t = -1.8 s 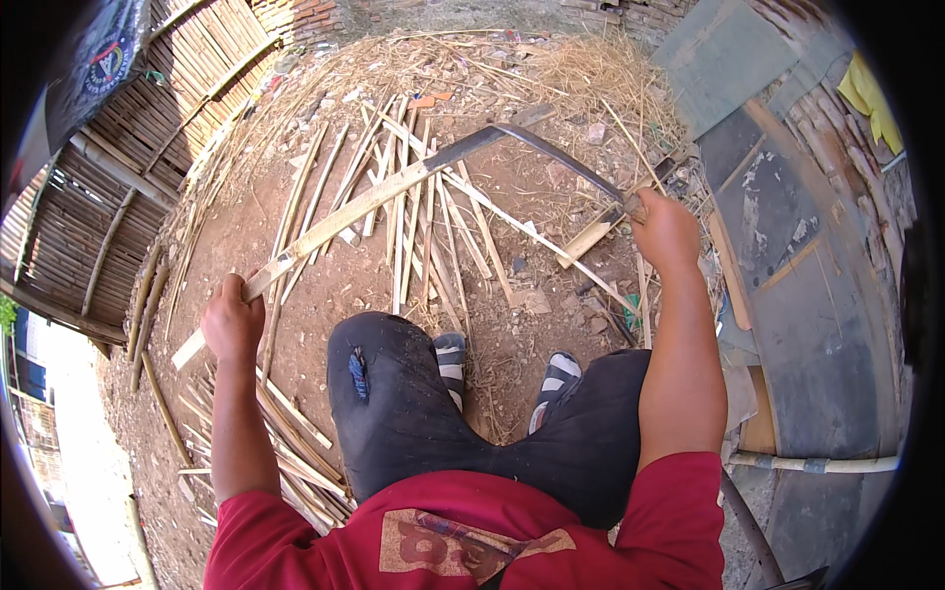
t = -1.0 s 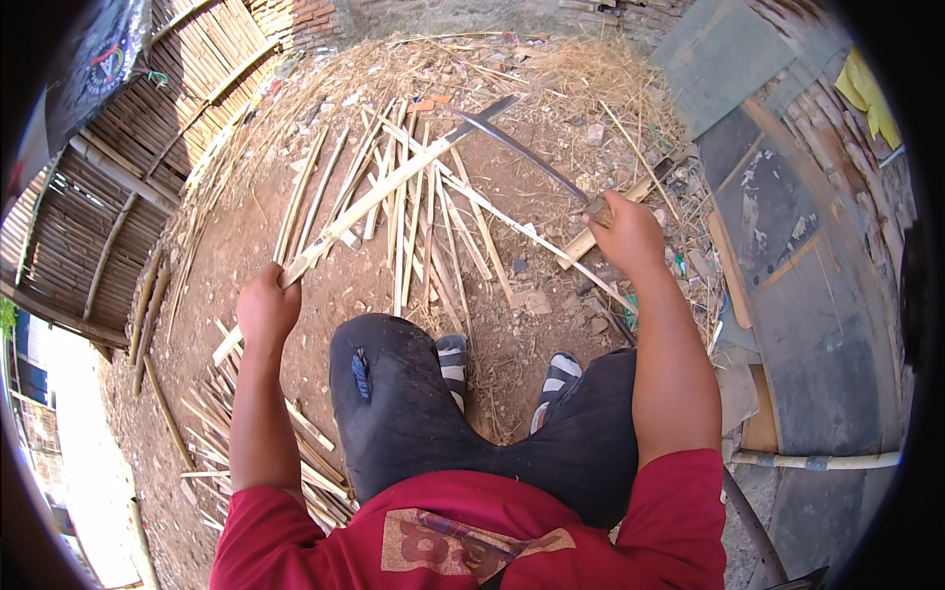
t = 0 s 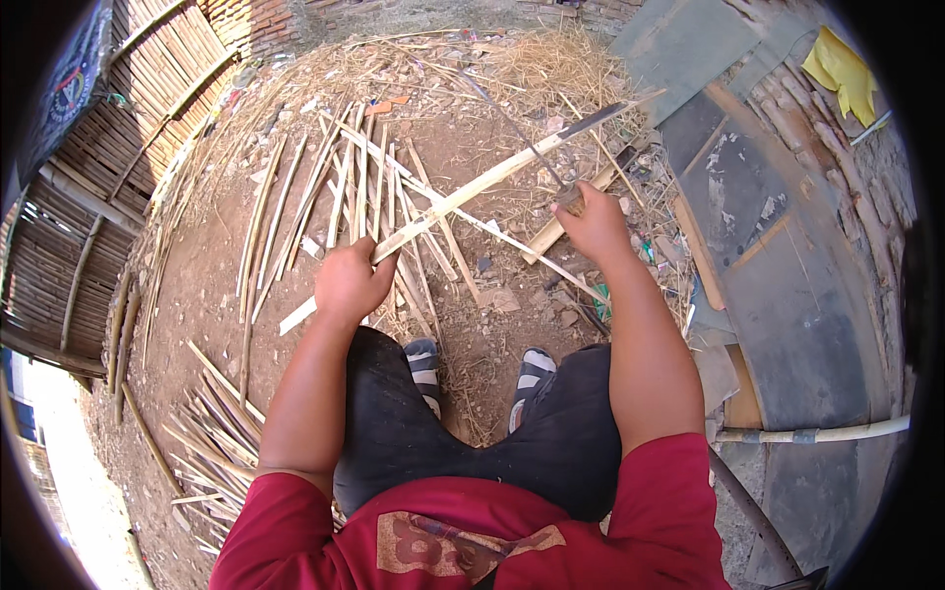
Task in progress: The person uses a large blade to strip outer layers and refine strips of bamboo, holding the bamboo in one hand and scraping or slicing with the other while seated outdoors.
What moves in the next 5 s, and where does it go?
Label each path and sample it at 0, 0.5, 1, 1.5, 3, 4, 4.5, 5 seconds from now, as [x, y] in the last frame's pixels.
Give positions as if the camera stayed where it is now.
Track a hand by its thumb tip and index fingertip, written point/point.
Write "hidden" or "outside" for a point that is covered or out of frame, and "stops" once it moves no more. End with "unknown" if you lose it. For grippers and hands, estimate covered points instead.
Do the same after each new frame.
machete with wooden handle: [529, 143] [525, 133] [555, 120] [568, 125] [525, 142] [471, 177] [512, 143] [548, 132]
long bamboo strip with dark end: [464, 195] [457, 197] [462, 190] [459, 191] [459, 172] [453, 184] [416, 206] [412, 210]
left hand: [392, 254]/[370, 263] [384, 255]/[367, 262] [382, 255]/[364, 263] [373, 253]/[357, 259] [369, 247]/[353, 251] [351, 248]/[335, 251] [275, 321]/[266, 319] [277, 322]/[266, 329]
right hand: [559, 208]/[571, 191] [556, 205]/[575, 187] [574, 197]/[587, 184] [579, 198]/[599, 181] [573, 209]/[582, 194] [545, 220]/[557, 193] [572, 209]/[579, 184] [581, 198]/[592, 175]

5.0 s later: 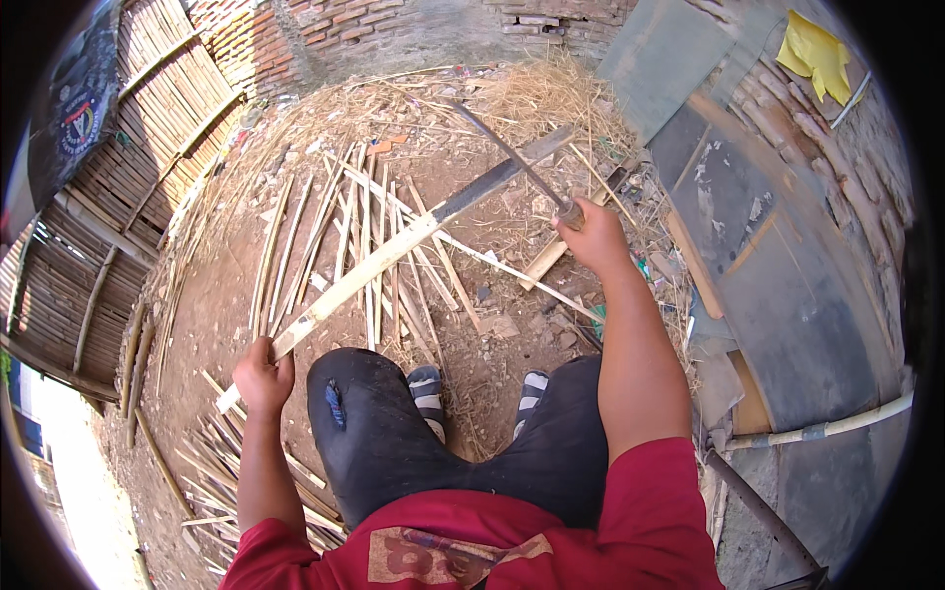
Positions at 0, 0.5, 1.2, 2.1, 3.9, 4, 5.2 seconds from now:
machete with wooden handle: [520, 161] [529, 150] [453, 182] [410, 194] [426, 243] [437, 218] [411, 238]
long bamboo strip with dark end: [402, 243] [396, 250] [420, 241] [426, 239] [456, 225] [451, 218] [426, 223]
left hand: [283, 348]/[272, 355] [277, 356]/[268, 358] [319, 339]/[303, 342] [329, 326]/[312, 325] [388, 318]/[361, 323] [389, 318]/[362, 323] [355, 331]/[331, 334]
right hand: [556, 220]/[565, 197] [564, 222]/[574, 203] [501, 248]/[514, 220] [448, 272]/[455, 255] [509, 259]/[503, 240] [513, 255]/[509, 237] [504, 248]/[500, 226]

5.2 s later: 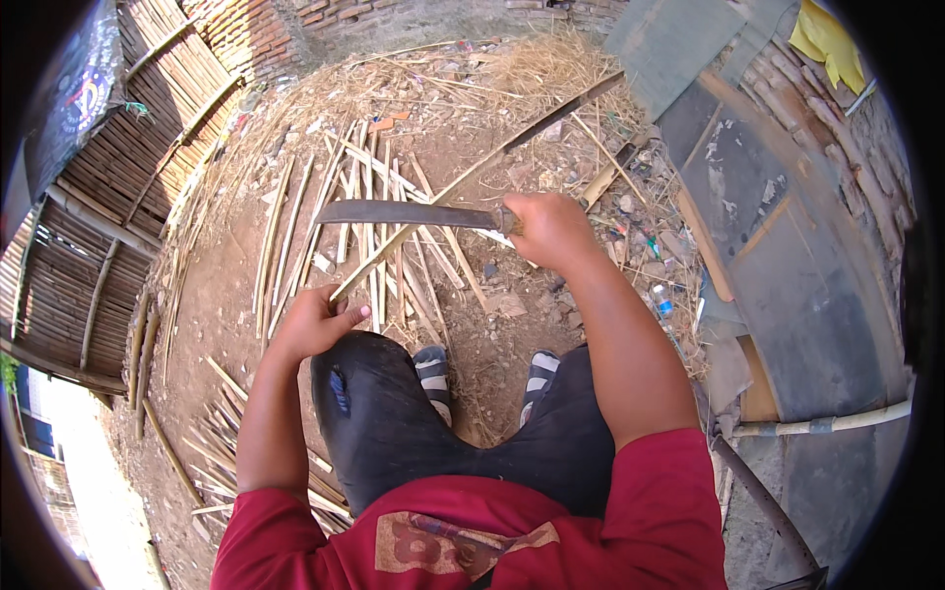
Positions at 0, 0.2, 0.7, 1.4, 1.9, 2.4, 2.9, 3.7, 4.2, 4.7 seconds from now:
machete with wooden handle: [424, 214] [538, 142] [543, 148] [461, 183] [452, 181] [430, 197] [427, 217] [443, 166] [434, 181] [422, 207]
long bamboo strip with dark end: [440, 198] [434, 214] [415, 205] [409, 225] [420, 218] [419, 212] [432, 236] [401, 210] [410, 212] [403, 223]
left hand: [364, 311]/[339, 314] [347, 327]/[323, 322] [325, 333]/[308, 334] [310, 360]/[285, 365] [329, 359]/[307, 354] [347, 347]/[327, 342] [344, 357]/[317, 355] [322, 356]/[302, 358] [322, 362]/[309, 363] [323, 366]/[307, 371]
right hand: [522, 226]/[518, 203] [567, 210]/[572, 196] [578, 210]/[587, 193] [541, 224]/[545, 201] [528, 226]/[534, 208] [512, 238]/[515, 209] [520, 241]/[517, 225] [523, 221]/[522, 204] [523, 225]/[521, 200] [517, 232]/[515, 208]

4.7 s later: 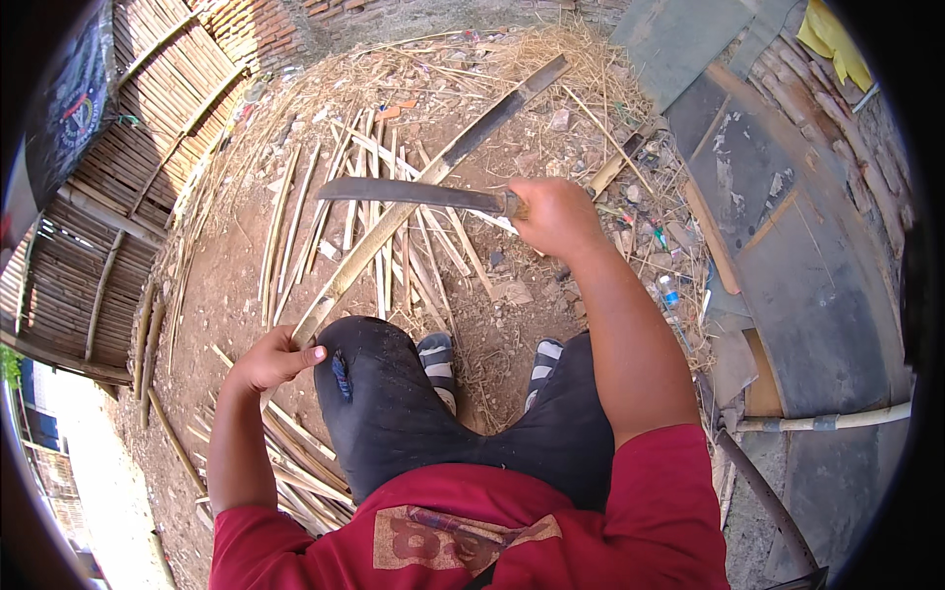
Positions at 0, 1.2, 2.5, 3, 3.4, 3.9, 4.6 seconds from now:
machete with wooden handle: [422, 193] [419, 190] [399, 214] [433, 205] [405, 240] [414, 196] [413, 228]
long bamboo strip with dark end: [403, 209] [434, 173] [463, 192] [471, 194] [476, 194] [461, 192] [467, 200]
left hand: [324, 353]/[308, 359] [407, 273]/[368, 275] [431, 265]/[395, 265] [428, 260]/[397, 259] [434, 269]/[404, 259] [429, 274]/[395, 269] [429, 277]/[394, 276]
right hand: [518, 217]/[515, 193] [510, 223]/[510, 209] [493, 230]/[491, 206] [512, 229]/[513, 208] [500, 243]/[497, 223] [505, 222]/[507, 199] [505, 229]/[505, 211]

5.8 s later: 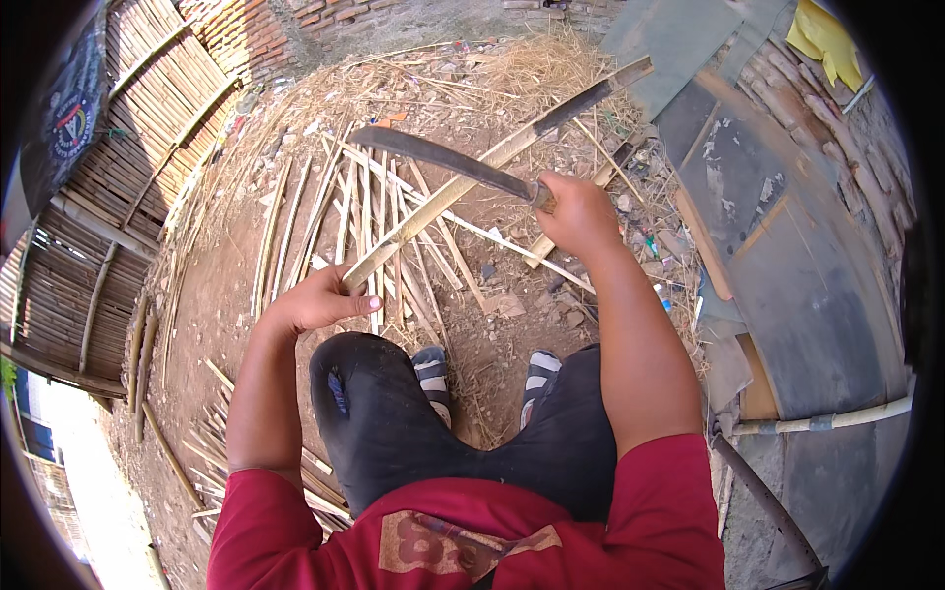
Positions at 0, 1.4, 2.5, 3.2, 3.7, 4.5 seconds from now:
machete with wooden handle: [456, 161] [634, 134] [615, 226] [559, 151] [419, 169] [432, 201]
long bamboo strip with dark end: [462, 181] [511, 217] [481, 208] [409, 233] [413, 210] [419, 214]
left hand: [383, 306]/[357, 304] [354, 199]/[360, 204] [308, 248]/[291, 217] [330, 202]/[311, 193] [338, 163]/[318, 161] [346, 166]/[325, 163]
right hand: [547, 207]/[551, 175] [597, 160]/[601, 167] [614, 181]/[611, 192] [561, 198]/[574, 207] [465, 239]/[483, 247] [480, 259]/[503, 249]

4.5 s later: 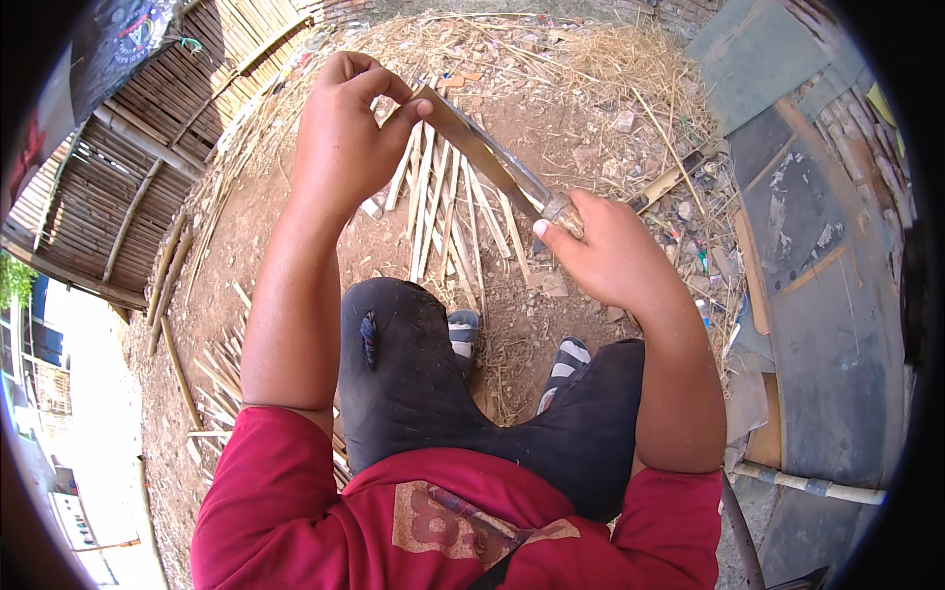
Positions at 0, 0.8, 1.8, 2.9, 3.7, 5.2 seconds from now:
machete with wooden handle: [505, 156] [494, 157] [484, 172] [519, 161] [532, 161] [521, 165]
long bamboo strip with dark end: [490, 167] [476, 175] [466, 184] [496, 167] [511, 171] [488, 162]
left hand: [422, 103]/[399, 97] [410, 109]/[392, 102] [399, 137]/[379, 129] [442, 96]/[433, 75] [453, 84]/[430, 38] [416, 92]/[397, 43]
right hand: [545, 225]/[568, 222] [542, 227]/[570, 215] [523, 240]/[544, 235] [549, 219]/[576, 204] [559, 215]/[584, 199] [553, 223]/[576, 203]

